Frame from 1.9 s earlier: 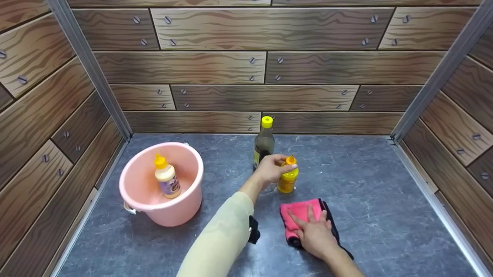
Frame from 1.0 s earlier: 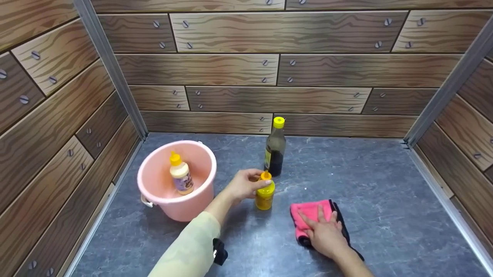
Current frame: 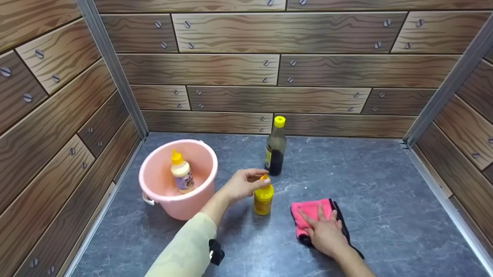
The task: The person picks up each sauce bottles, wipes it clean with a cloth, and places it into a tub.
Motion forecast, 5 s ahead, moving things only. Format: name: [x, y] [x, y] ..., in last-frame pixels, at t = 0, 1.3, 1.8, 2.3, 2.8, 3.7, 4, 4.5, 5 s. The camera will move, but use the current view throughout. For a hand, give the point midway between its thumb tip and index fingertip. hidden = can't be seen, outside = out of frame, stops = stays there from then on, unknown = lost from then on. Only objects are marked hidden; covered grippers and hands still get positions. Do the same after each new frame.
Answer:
pink cloth with black trim: [316, 221] [295, 210] [280, 202] [273, 201] [269, 202] [270, 204] stops
right hand: [308, 220] [297, 215] [278, 211] [275, 208] [273, 209] [272, 213] stops

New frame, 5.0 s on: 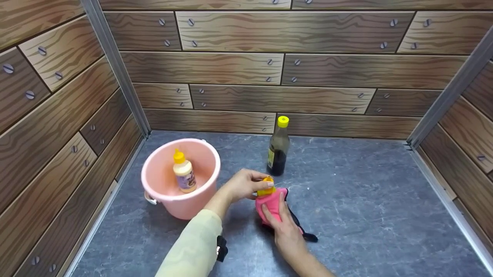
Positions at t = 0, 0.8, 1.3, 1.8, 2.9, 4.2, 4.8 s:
pink cloth with black trim: [274, 208] [277, 214] [279, 216] [280, 217] [285, 217] [288, 202] [277, 199]
right hand: [276, 217] [275, 221] [276, 225] [277, 226] [281, 227] [292, 211] [282, 209]

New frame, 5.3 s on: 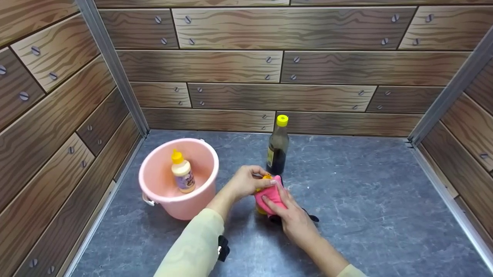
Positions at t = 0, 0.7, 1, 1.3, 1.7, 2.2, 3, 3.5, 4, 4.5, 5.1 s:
pink cloth with black trim: [271, 198] [271, 198] [274, 202] [278, 207] [282, 212] [283, 213] [295, 212] [299, 203] [297, 204] [288, 202] [281, 197]
right hand: [276, 206] [277, 209] [278, 213] [278, 217] [281, 223] [281, 224] [292, 219] [300, 209] [300, 211] [291, 212] [284, 209]

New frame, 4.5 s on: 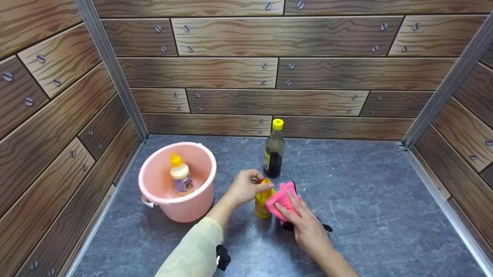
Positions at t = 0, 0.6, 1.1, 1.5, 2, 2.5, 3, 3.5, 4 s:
pink cloth with black trim: [284, 203] [277, 199] [272, 200] [271, 200] [271, 201] [272, 203] [275, 207] [276, 209] [281, 213]
right hand: [287, 213] [280, 210] [277, 209] [277, 209] [279, 210] [278, 213] [279, 217] [280, 219] [282, 223]

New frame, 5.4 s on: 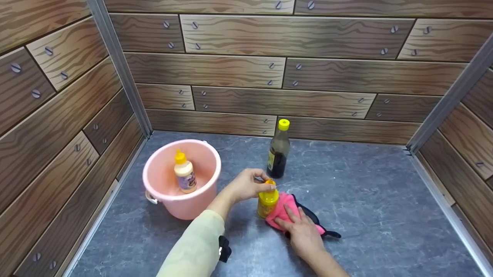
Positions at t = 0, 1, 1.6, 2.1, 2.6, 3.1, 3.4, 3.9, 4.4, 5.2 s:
pink cloth with black trim: [290, 215] [303, 208] [296, 204] [282, 201] [277, 200] [273, 200] [273, 200] [273, 201] [273, 201] [275, 205]
right hand: [288, 226] [306, 216] [299, 212] [286, 213] [280, 211] [281, 210] [281, 211] [281, 212] stops

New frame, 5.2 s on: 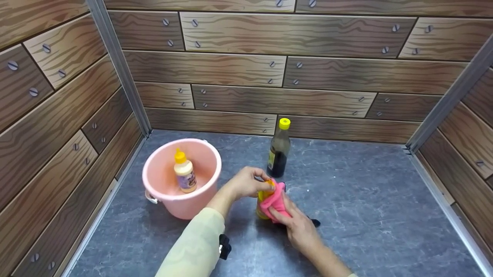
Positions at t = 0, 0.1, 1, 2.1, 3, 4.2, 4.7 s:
pink cloth with black trim: [276, 204] [276, 204] [280, 211] [286, 215] [298, 211] [300, 202] [299, 200]
right hand: [282, 215] [283, 215] [285, 222] [285, 227] [297, 220] [303, 210] [304, 210]

